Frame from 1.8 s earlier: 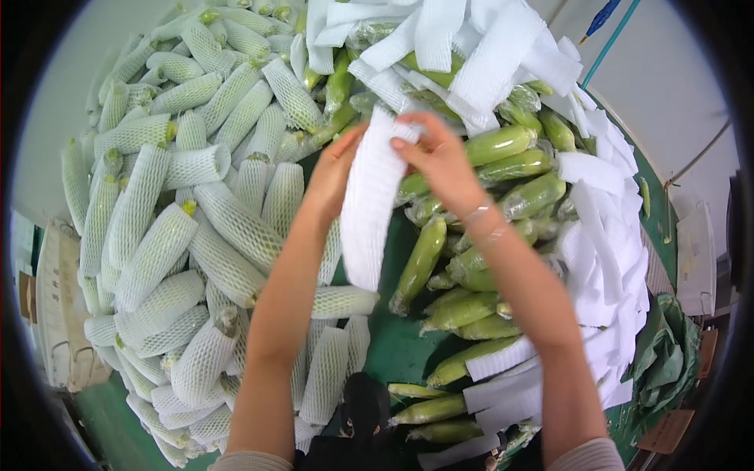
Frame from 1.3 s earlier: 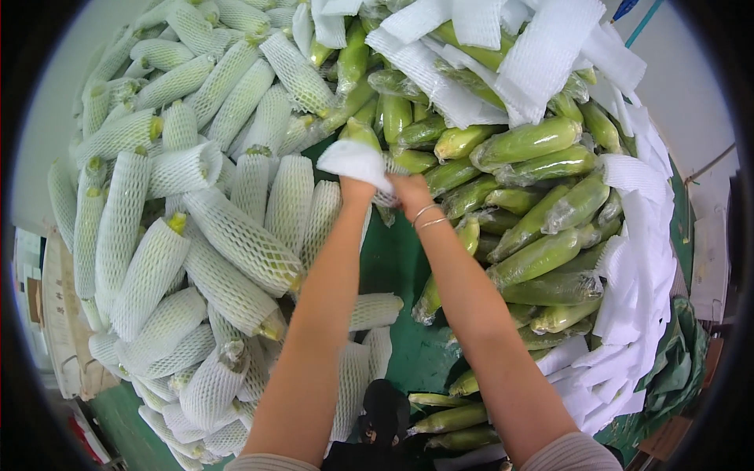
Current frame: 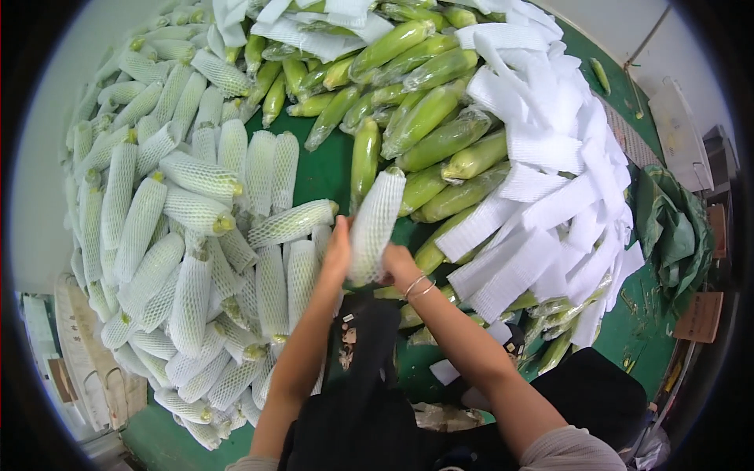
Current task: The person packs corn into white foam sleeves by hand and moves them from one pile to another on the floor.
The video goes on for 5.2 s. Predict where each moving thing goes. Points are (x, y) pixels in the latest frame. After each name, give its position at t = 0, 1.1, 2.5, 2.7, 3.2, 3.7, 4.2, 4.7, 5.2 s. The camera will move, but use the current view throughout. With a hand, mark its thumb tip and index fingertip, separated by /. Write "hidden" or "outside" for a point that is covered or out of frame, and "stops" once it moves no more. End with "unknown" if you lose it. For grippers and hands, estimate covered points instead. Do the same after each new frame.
white foam sleeve: hidden (318, 198) (351, 241) (227, 208) hidden hidden hidden hidden hidden
ear of corn: (364, 161) (347, 158) (349, 257) (229, 230) hidden hidden hidden hidden hidden
white foam sleeve: hidden hidden (486, 262) (497, 258) (423, 273) (393, 269) (410, 286) (386, 235) hidden
ear of corn: (439, 244) (439, 244) (439, 244) (439, 244) (445, 235) (451, 228) (409, 281) (383, 232) hidden
white foam sleeve: hidden hidden (441, 319) (441, 319) (441, 319) (441, 319) (441, 319) (441, 319) (432, 286)
left hand: (322, 223)/(330, 224) (352, 164)/(349, 170) (309, 248)/(349, 251) (195, 239)/(223, 220) (381, 211)/(390, 198) (423, 245)/(418, 245) (395, 276)/(403, 278) (358, 226)/(369, 238) (238, 204)/(244, 182)
right hand: (364, 242)/(358, 261) (373, 179)/(367, 182) (368, 278)/(364, 291) (438, 281)/(438, 277) (439, 227)/(445, 205) (431, 261)/(433, 262) (429, 264)/(424, 270) (384, 267)/(379, 281) (474, 268)/(483, 246)

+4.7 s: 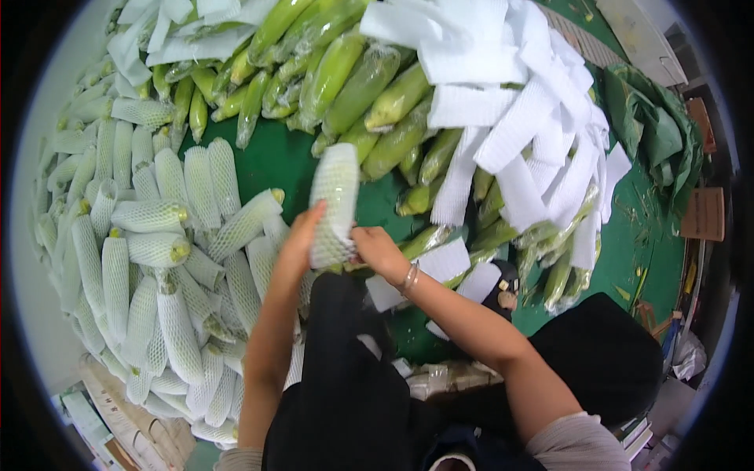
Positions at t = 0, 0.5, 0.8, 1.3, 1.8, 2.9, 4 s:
white foam sleeve: (424, 272) (399, 242) (389, 311) (368, 309) (441, 248) hidden hidden
ear of corn: (424, 243) (424, 243) (424, 243) (427, 264) (449, 246) hidden hidden
white foam sleeve: (458, 177) (458, 177) (458, 177) (458, 177) (458, 177) (401, 297) (345, 305)
ear of corn: (427, 284) (427, 284) (427, 284) (427, 284) (427, 284) (427, 284) (363, 254)
left hand: (305, 206)/(323, 213) (179, 229)/(182, 206) (390, 262)/(396, 262) (400, 291)/(394, 298) (435, 223)/(440, 235) (390, 274)/(400, 266) (355, 262)/(376, 264)
right hand: (344, 238)/(346, 252) (426, 215)/(430, 188) (397, 280)/(396, 269) (390, 308)/(395, 310) (465, 222)/(464, 235) (443, 274)/(446, 254) (375, 262)/(383, 269)

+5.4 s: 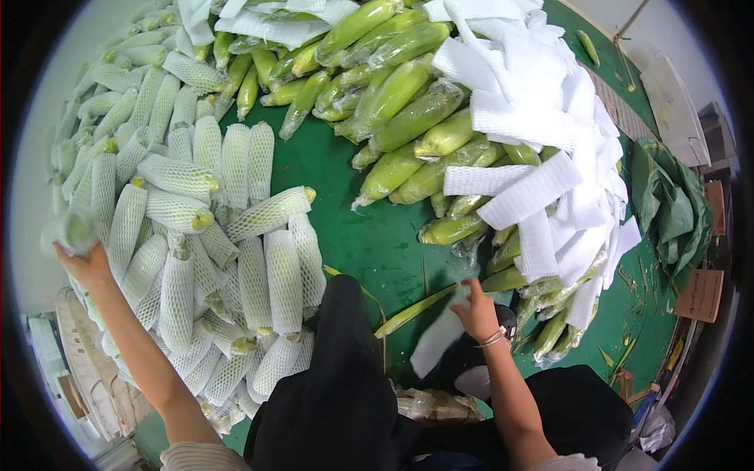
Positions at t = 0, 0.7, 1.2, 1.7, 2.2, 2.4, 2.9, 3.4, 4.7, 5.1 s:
white foam sleeve: (439, 336) (368, 190) (342, 294) (385, 278) (225, 223) (68, 229) hidden hidden hidden hidden
ear of corn: (386, 175) (394, 165) (380, 241) (385, 276) (225, 213) (68, 229) hidden hidden hidden hidden
white foam sleeve: (485, 180) (485, 180) (485, 180) (485, 180) (485, 180) (465, 198) (413, 277) (392, 315) (398, 243) (70, 253)
ear of corn: hidden hidden hidden (428, 207) (428, 207) (428, 207) (428, 207) (421, 230) (409, 231) (69, 253)
white foam sleeve: (529, 191) (529, 191) (529, 191) (529, 191) (529, 191) (529, 191) (529, 191) (529, 191) (529, 191) (395, 266)
left hand: (58, 240)/(66, 222) (372, 167)/(366, 168) (380, 268)/(381, 255) (373, 258)/(370, 265) (208, 235)/(218, 228) (65, 229)/(78, 216) (386, 228)/(388, 226) (401, 262)/(402, 277) (375, 224)/(382, 229) (61, 260)/(76, 236)
right hand: (451, 309)/(467, 284) (412, 186)/(400, 189) (384, 272)/(396, 289) (396, 269)/(398, 278) (424, 228)/(424, 213) (463, 204)/(458, 195) (399, 237)/(399, 234) (421, 274)/(421, 286) (394, 257)/(391, 267) (420, 282)/(406, 272)

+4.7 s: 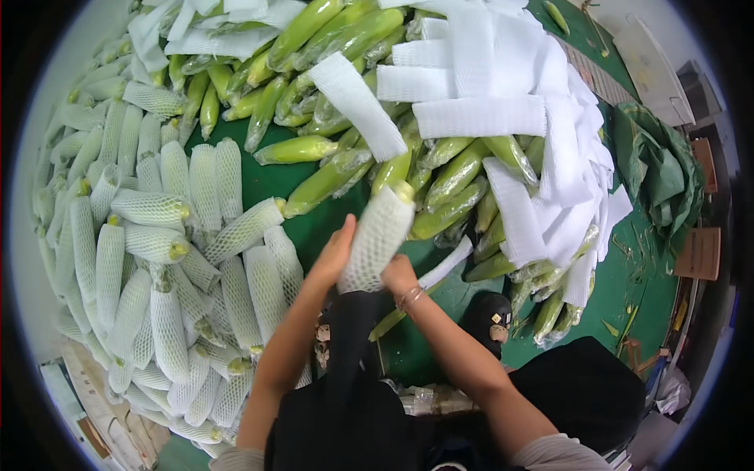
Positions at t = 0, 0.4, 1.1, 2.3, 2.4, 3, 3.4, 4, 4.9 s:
white foam sleeve: (376, 241) (56, 304) hidden hidden hidden hidden hidden hidden hidden
ear of corn: (379, 233) (56, 304) hidden hidden hidden hidden hidden hidden hidden
white foam sleeve: (445, 265) (377, 276) (297, 208) (118, 219) (56, 234) hidden hidden hidden hidden
ear of corn: (326, 181) (326, 181) (345, 171) (124, 220) (58, 237) hidden hidden hidden hidden
white foam sleeve: (357, 106) (357, 106) (357, 106) (302, 122) (301, 111) (302, 133) (294, 215) (344, 280) (305, 355)
ear of corn: (296, 150) (296, 150) (296, 150) (296, 150) (296, 150) (296, 150) (286, 161) (349, 248) (315, 354)
left hand: (348, 226)/(357, 229) (51, 312)/(60, 285) (312, 178)/(299, 181) (103, 231)/(116, 214) (42, 250)/(55, 234) (296, 151)/(299, 140) (294, 164)/(309, 169) (325, 236)/(330, 245) (282, 400)/(289, 348)
right hand: (374, 256)/(372, 266) (402, 282)/(385, 273) (322, 203)/(319, 200) (298, 146)/(316, 112) (300, 127)/(303, 91) (341, 132)/(333, 137) (309, 177)/(325, 183) (361, 224)/(360, 240) (298, 296)/(303, 290)

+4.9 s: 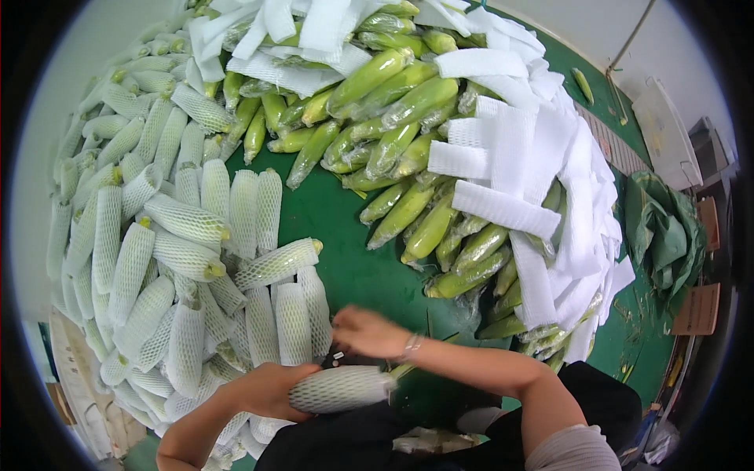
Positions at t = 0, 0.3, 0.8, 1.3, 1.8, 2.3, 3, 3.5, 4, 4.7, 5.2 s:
white foam sleeve: (339, 389) (51, 285) hidden hidden hidden hidden hidden hidden hidden hidden hidden
ear of corn: (344, 389) (51, 285) hidden hidden hidden hidden hidden hidden hidden hidden hidden
white foam sleeve: (505, 210) (504, 223) (406, 303) (430, 274) (384, 329) (405, 331) hidden hidden hidden hidden hidden
ear of corn: hidden hidden (430, 242) (423, 246) (409, 295) (412, 331) hidden hidden hidden hidden hidden
white foam sleeve: hidden hidden (457, 216) (457, 216) (457, 216) (457, 216) (383, 304) (432, 297) (422, 350) (430, 316) (76, 287)
ear of corn: (468, 276) (468, 276) (468, 276) (468, 276) (468, 276) (468, 276) (468, 276) (488, 273) (472, 321) (441, 321) (76, 287)
left hand: (309, 426)/(320, 381) (66, 302)/(71, 284) (406, 253)/(410, 252) (422, 247)/(410, 250) (388, 296)/(397, 307) (373, 295)/(383, 289) (287, 256)/(294, 240) (442, 277)/(434, 267) (428, 319)/(436, 324) (415, 271)/(411, 276) (79, 290)/(87, 273)
right hand: (335, 335)/(337, 330) (463, 214)/(456, 181) (423, 259)/(421, 258) (414, 265)/(423, 254) (418, 282)/(416, 288) (402, 310)/(378, 309) (407, 271)/(408, 256) (458, 292)/(455, 289) (458, 311)/(460, 317) (434, 298)/(424, 299) (406, 236)/(408, 216)

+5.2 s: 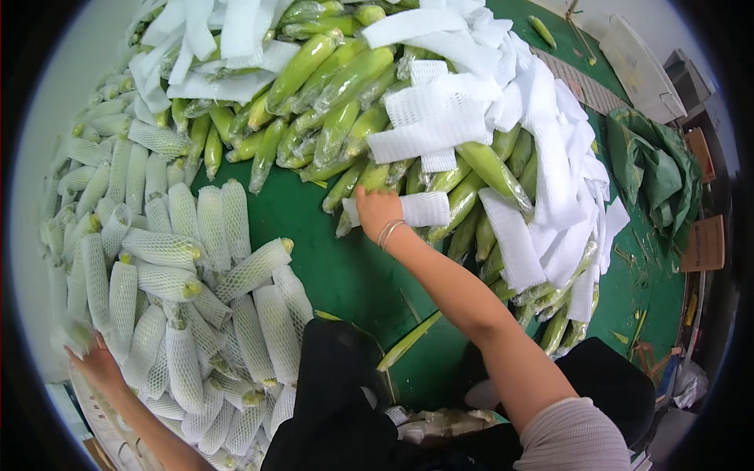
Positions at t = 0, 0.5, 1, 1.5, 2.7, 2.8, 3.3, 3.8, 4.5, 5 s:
white foam sleeve: (401, 211) (496, 259) (451, 253) (410, 320) hidden hidden hidden hidden hidden hidden
ear of corn: (454, 207) (454, 207) (480, 202) (449, 289) hidden hidden hidden hidden hidden hidden
white foam sleeve: (511, 239) (511, 239) (511, 239) (511, 239) (451, 260) (371, 264) (330, 231) (347, 323) (333, 233) hidden
ear of corn: (363, 194) (363, 194) (363, 194) (363, 194) (363, 194) (363, 194) (358, 185) (359, 253) (341, 222) hidden
white foam sleeve: (426, 135) (426, 135) (426, 135) (426, 135) (426, 135) (426, 135) (426, 135) (426, 135) (426, 135) (311, 226)
left hand: (80, 338)/(84, 322) (462, 218)/(458, 210) (455, 221)/(434, 239) (401, 281)/(404, 289) (85, 314)/(77, 302) (201, 246)/(203, 227) (332, 202)/(326, 203) (362, 276)/(372, 284) (332, 255)/(323, 233) (114, 259)/(120, 240)
right hand: (368, 216)/(365, 195) (471, 229)/(473, 217) (453, 242)/(448, 240) (435, 276)/(428, 283) (445, 217)/(432, 197) (397, 214)/(393, 185) (367, 210)/(357, 207) (385, 278)/(384, 286) (322, 269)/(326, 272) (321, 218)/(314, 183)

